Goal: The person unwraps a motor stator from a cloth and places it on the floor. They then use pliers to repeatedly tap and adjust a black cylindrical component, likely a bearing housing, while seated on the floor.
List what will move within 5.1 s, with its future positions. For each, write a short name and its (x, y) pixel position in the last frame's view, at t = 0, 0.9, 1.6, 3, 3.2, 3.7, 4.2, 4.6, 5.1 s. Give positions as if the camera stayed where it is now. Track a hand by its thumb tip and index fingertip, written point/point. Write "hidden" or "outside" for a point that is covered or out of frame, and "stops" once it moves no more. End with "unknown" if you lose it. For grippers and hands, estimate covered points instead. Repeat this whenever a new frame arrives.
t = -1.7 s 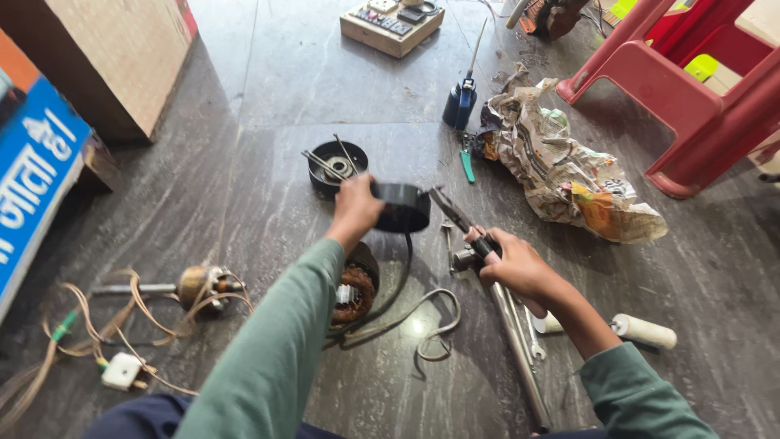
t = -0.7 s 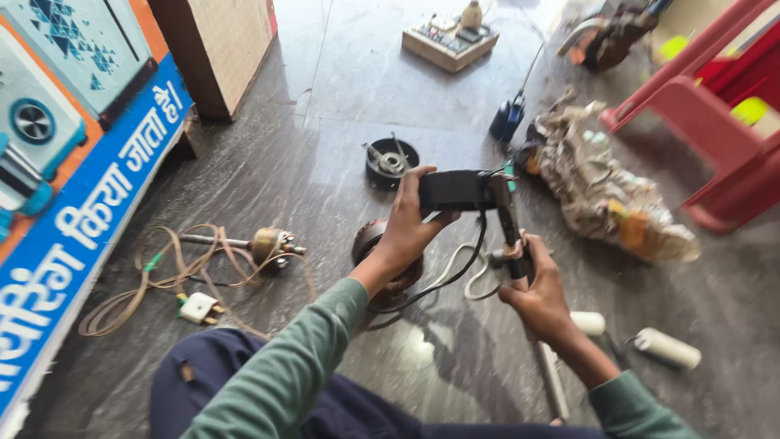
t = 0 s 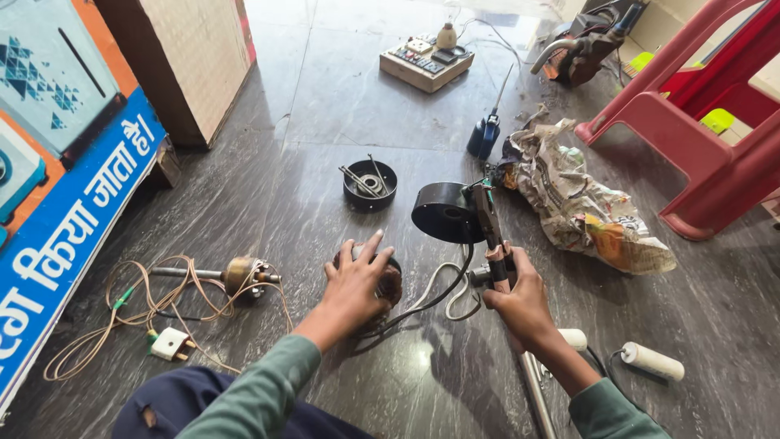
pink-handled pliers: (498, 259) (489, 284) (477, 285) (453, 328) (467, 330) (450, 331) (472, 318) (448, 325) (445, 334)
black motor housing with wire leads: (448, 212) (442, 236) (433, 249) (370, 262) stops
copper-wound motor stator: (369, 278) (332, 220) (315, 209) stops
left hand: (374, 301)/(386, 246) (322, 211)/(329, 187) (459, 258)/(400, 204) (393, 309)/(393, 268) (378, 306)/(396, 268) (358, 301)/(385, 281) (360, 303)/(385, 275) (358, 306)/(384, 278) (376, 304)/(381, 261)
right hand: (486, 294)/(494, 256) (482, 319)/(487, 280) (471, 318)/(467, 284) (467, 354)/(449, 333) (483, 359)/(459, 346) (462, 354)/(445, 343) (484, 348)/(465, 333) (469, 354)/(446, 343) (461, 359)/(447, 340)

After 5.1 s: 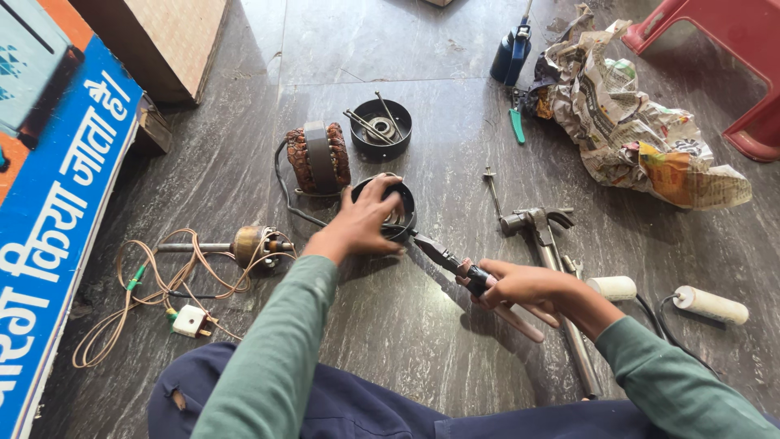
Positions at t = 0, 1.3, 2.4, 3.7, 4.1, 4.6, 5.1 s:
pink-handled pliers: (473, 278) (463, 306) (462, 297) (444, 315) (445, 322) (449, 326) (447, 304)
black motor housing with wire leads: (383, 210) (385, 219) (383, 218) (361, 228) (366, 228) (371, 230) (366, 213)
left hand: (398, 253)/(400, 207) (407, 261)/(423, 217) (400, 267)/(421, 218) (385, 263)/(403, 232) (387, 264)/(407, 236) (391, 267)/(409, 238) (387, 252)/(398, 205)
right hand: (492, 303)/(475, 284) (475, 325)/(449, 310) (463, 323)/(452, 315) (446, 342)/(439, 331) (449, 348)/(441, 337) (454, 357)/(447, 343) (450, 326)/(444, 318)

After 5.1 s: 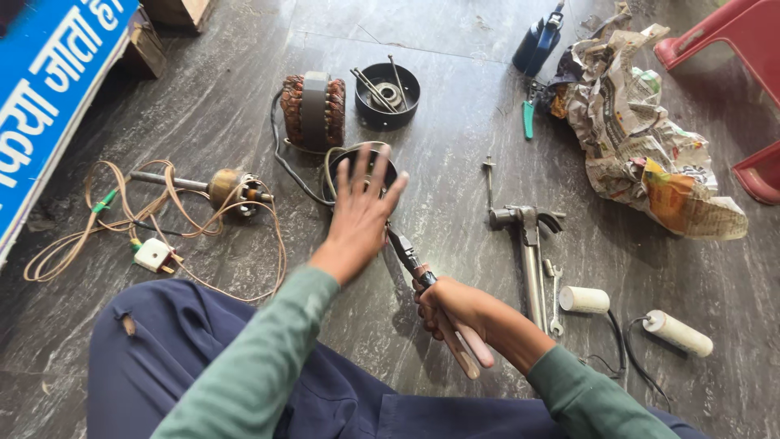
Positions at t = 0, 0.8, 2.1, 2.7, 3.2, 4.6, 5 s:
pink-handled pliers: (428, 287) (382, 271) (357, 236) (367, 230) (331, 233) (327, 228) (322, 232)
black motor housing with wire leads: (363, 182) (327, 172) (298, 142) (294, 146) (280, 137) stops
motor rotor with steel shaft: (228, 190) (228, 190) (216, 164) stops
left hand: (378, 225)/(397, 179) (362, 191)/(270, 168) (344, 152)/(278, 135) (334, 147)/(279, 134) (322, 145)/(263, 125) stops
right hand: (427, 309)/(422, 300) (388, 297)/(395, 300) (363, 258)/(367, 268) (374, 245)/(382, 259) (334, 254)/(338, 263) (333, 253)/(339, 261) (324, 257)/(327, 269)

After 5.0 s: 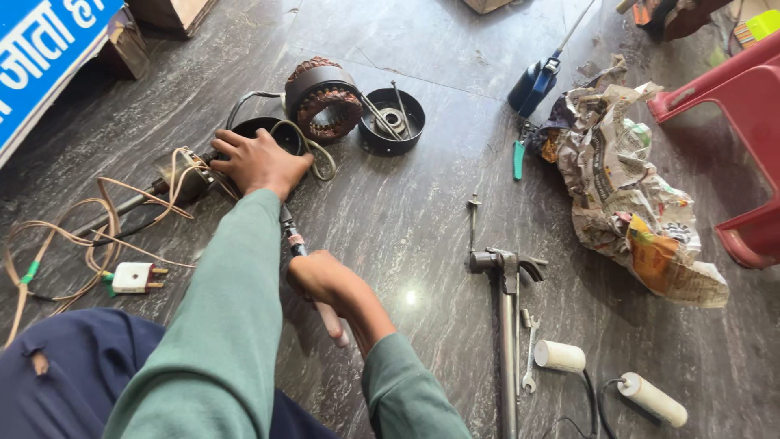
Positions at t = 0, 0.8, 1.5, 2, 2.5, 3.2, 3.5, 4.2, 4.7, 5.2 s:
pink-handled pliers: (300, 251) (297, 260) (315, 258) (330, 266) (336, 270) (338, 271) (334, 283) (333, 296) (333, 305) (360, 299)
black motor housing with wire leads: (267, 148) (269, 148) (274, 145) (275, 156) (285, 158) (293, 162) (297, 166) (309, 173) (313, 182) (311, 167)
left hand: (310, 158)/(255, 138) (311, 160)/(264, 149) (319, 158)/(266, 133) (328, 189)/(313, 124) (321, 178)/(320, 138) (326, 182)/(326, 141) (329, 191)/(334, 147) (336, 200)/(346, 158) (336, 207)/(349, 166) (339, 197)/(348, 152)
right hand: (299, 278)/(301, 290) (297, 287)/(302, 299) (315, 283)/(321, 292) (340, 284)/(346, 293) (340, 291)/(342, 294) (347, 295)/(351, 297) (342, 310)/(345, 312) (334, 324)/(336, 324) (332, 333)/(333, 330) (360, 325)/(349, 314)

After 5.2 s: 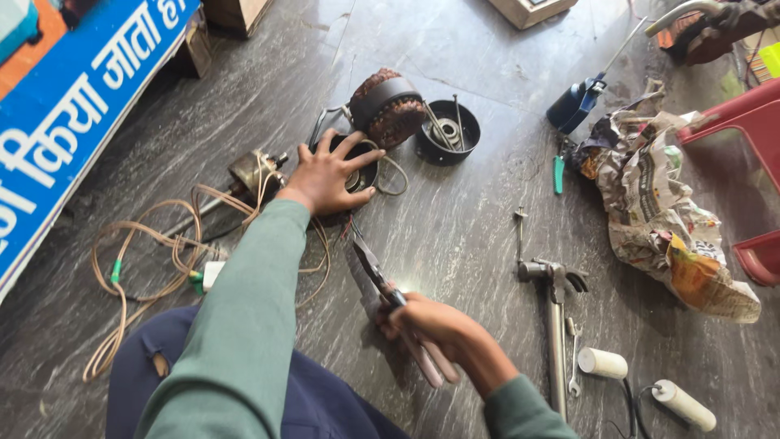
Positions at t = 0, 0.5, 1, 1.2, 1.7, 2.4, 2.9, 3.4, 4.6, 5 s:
pink-handled pliers: (395, 301) (468, 226) (485, 255) stops
black motor housing with wire leads: (345, 168) (349, 170) (360, 182) (364, 190) (378, 217) (379, 224) (372, 221) (402, 217) stops
left hand: (371, 199)/(381, 155) (369, 161)/(376, 142) (365, 199)/(363, 187) (374, 215)/(380, 194) (386, 222)/(408, 181) (389, 225)/(397, 187) (381, 226)/(388, 183) (404, 219)/(403, 207) (413, 230)/(401, 227) (414, 231)/(401, 229)
right hand: (391, 326)/(378, 314) (456, 266)/(476, 223) (378, 231)/(380, 225) (394, 230)/(392, 223) (409, 241)/(405, 249) (411, 237)/(416, 251) (388, 231)/(429, 208) (427, 221)/(445, 220) (432, 226)/(439, 214) (432, 225)/(437, 212)

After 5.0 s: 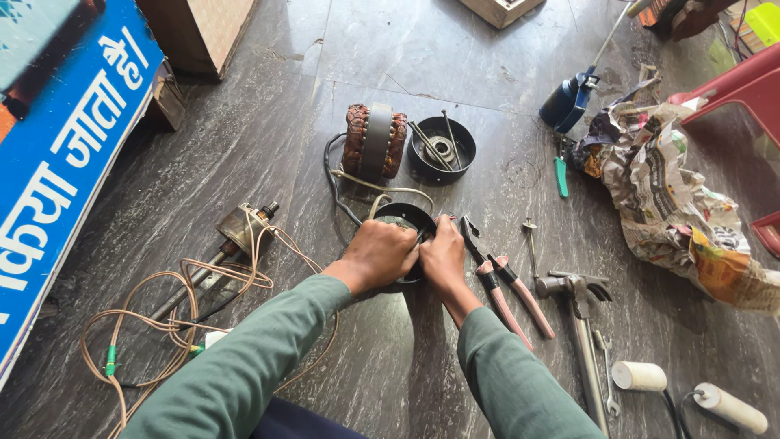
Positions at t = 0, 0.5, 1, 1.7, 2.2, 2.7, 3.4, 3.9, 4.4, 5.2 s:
pink-handled pliers: (497, 276) (497, 276) (497, 276) (497, 276) (497, 276) (497, 276) (450, 282) (432, 291) (419, 295) (418, 301)
black motor housing with wire leads: (403, 237) (404, 238) (401, 237) (403, 241) (399, 239) (367, 226) (328, 205) stops
left hand: (415, 249)/(402, 248) (419, 248)/(406, 253) (402, 244)/(402, 235) (404, 245)/(402, 236) (411, 238)/(415, 216) (378, 208)/(397, 183) (370, 248)/(363, 188) (350, 247)/(369, 194) (347, 252)/(370, 199) (350, 250)/(373, 202)
right hand: (433, 238)/(436, 224) (429, 230)/(430, 219) (424, 229)/(429, 223) (426, 233)/(429, 224) (423, 230)/(428, 224) (432, 248)/(464, 210) (440, 283)/(437, 261) (452, 301)/(421, 277) (443, 309)/(415, 284) (434, 311)/(412, 291)

